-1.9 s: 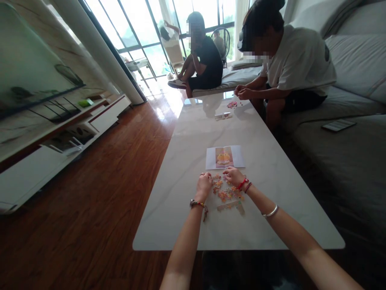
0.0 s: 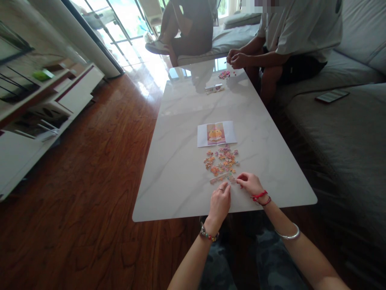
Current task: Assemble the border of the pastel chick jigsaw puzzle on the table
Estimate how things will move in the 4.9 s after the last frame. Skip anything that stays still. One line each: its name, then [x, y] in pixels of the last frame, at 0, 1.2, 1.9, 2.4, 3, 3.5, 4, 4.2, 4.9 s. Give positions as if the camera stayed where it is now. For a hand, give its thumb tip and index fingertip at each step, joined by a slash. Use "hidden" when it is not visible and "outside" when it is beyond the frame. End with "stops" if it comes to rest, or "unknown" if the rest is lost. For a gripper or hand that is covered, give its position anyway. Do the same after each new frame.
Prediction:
left hand: [228, 193]/[232, 186] [230, 195]/[236, 186] [230, 195]/[235, 185] [230, 195]/[234, 184] [230, 190]/[235, 185] [211, 163]/[214, 161] [205, 154]/[206, 152] [204, 153]/[206, 152] [206, 153]/[208, 149]
right hand: [236, 180]/[236, 181] [236, 183]/[235, 184] [236, 182]/[236, 184] [235, 181]/[236, 184] [233, 179]/[235, 181] [225, 152]/[224, 153] [206, 149]/[206, 145] [209, 151]/[210, 148] [229, 156]/[226, 156]

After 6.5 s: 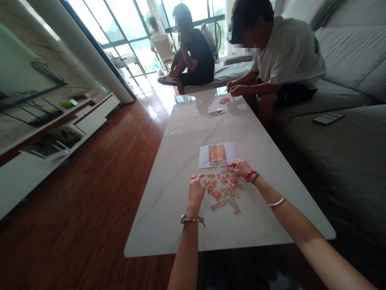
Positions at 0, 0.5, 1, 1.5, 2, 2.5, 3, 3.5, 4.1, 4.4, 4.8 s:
left hand: [205, 181]/[206, 176] [205, 183]/[206, 179] [207, 184]/[208, 180] [206, 186]/[207, 182] [201, 191]/[202, 186] [206, 186]/[208, 182] [206, 192]/[207, 186] [205, 196]/[206, 191] [205, 193]/[206, 189] [206, 194]/[206, 190] [204, 196]/[205, 192]
right hand: [233, 170]/[230, 169] [230, 171]/[228, 170] [230, 168]/[228, 168] [224, 175]/[223, 173] [224, 178]/[223, 177] [229, 172]/[228, 172] [233, 190]/[230, 188] [234, 177]/[232, 174] [233, 170]/[232, 168] [230, 172]/[230, 171] [233, 171]/[233, 171]

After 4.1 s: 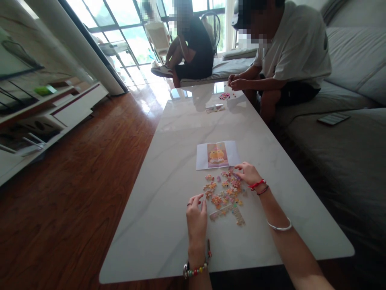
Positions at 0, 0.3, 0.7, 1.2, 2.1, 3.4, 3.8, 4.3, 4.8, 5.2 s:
orange-pink puzzle piece: hidden hidden [236, 173] [242, 176] [243, 179] [254, 193] stops
left hand: [204, 200]/[204, 195] [204, 201]/[205, 196] [202, 204]/[203, 198] [202, 203]/[204, 199] [203, 203]/[205, 198] [204, 214]/[207, 207] [207, 213]/[209, 207] [210, 213]/[213, 206] stops
right hand: [236, 173]/[234, 170] [232, 174]/[231, 174] [236, 174]/[236, 174] [244, 178]/[245, 178] [245, 180]/[243, 178] [242, 221]/[246, 216] [252, 215]/[253, 213] [251, 219]/[250, 216] [249, 219]/[248, 217] [246, 219]/[246, 217]

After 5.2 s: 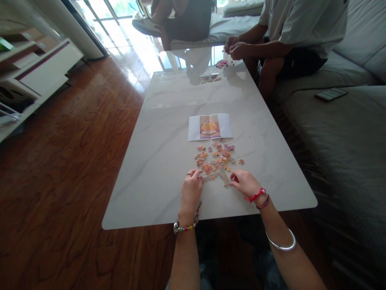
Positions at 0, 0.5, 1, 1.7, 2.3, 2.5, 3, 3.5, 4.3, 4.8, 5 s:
left hand: [201, 178]/[204, 172] [209, 178]/[214, 173] [212, 178]/[217, 173] [215, 181]/[224, 175] [209, 179]/[216, 172] [207, 179]/[213, 172] [192, 176]/[195, 169] [192, 169]/[195, 163] [193, 157]/[194, 153] stops
right hand: [231, 183]/[231, 181] [229, 181]/[230, 179] [230, 181]/[231, 180] [230, 182]/[231, 181] [230, 181]/[231, 180] [231, 180]/[231, 180] [232, 174]/[231, 173] [229, 162]/[227, 159] [232, 150]/[229, 149] [233, 151]/[231, 152] [237, 151]/[232, 144]

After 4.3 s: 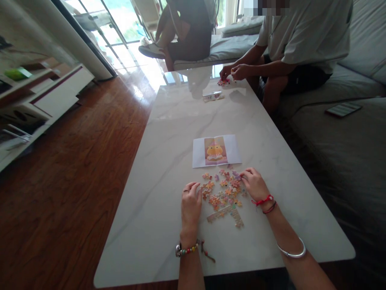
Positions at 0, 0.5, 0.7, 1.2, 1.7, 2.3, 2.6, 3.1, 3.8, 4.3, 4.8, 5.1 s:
pink puzzle edge piece: hidden hidden hidden [251, 177] [238, 202] [209, 226] [210, 223] [213, 225] stops
left hand: [201, 189]/[201, 184] [201, 190]/[202, 184] [201, 190]/[201, 185] [200, 193]/[202, 187] [206, 204]/[207, 198] [208, 230]/[211, 225] [208, 228]/[209, 224] [210, 226]/[211, 221] [211, 230]/[216, 220] [212, 227]/[215, 221] [211, 224]/[215, 221] [210, 223]/[214, 220]
right hand: [243, 178]/[240, 177] [245, 180]/[243, 181] [248, 179]/[242, 172] [252, 177]/[254, 179] [238, 203]/[239, 201] [227, 227]/[223, 221] [225, 225]/[220, 222] [218, 227]/[216, 225] [219, 227]/[218, 223] [217, 225]/[217, 221] [218, 224]/[215, 222] [219, 226]/[216, 225]

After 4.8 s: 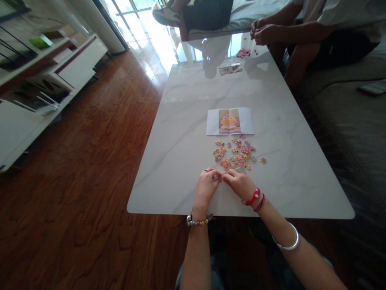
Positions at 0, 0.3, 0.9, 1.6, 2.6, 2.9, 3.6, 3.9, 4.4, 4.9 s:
left hand: [220, 179]/[223, 177] [219, 179]/[223, 177] [221, 167]/[221, 164] [220, 157]/[222, 155] [218, 155]/[219, 154] [217, 156]/[218, 154] [216, 158]/[218, 157] [216, 157]/[218, 156] [215, 156]/[217, 154] [212, 153]/[214, 151]
right hand: [226, 179]/[223, 179] [227, 181]/[224, 182] [259, 155]/[255, 155] [252, 159]/[251, 157] [257, 156]/[253, 155] [255, 159]/[254, 155] [249, 159]/[247, 158] [245, 158]/[244, 155] [254, 153]/[251, 152] [247, 139]/[244, 138]

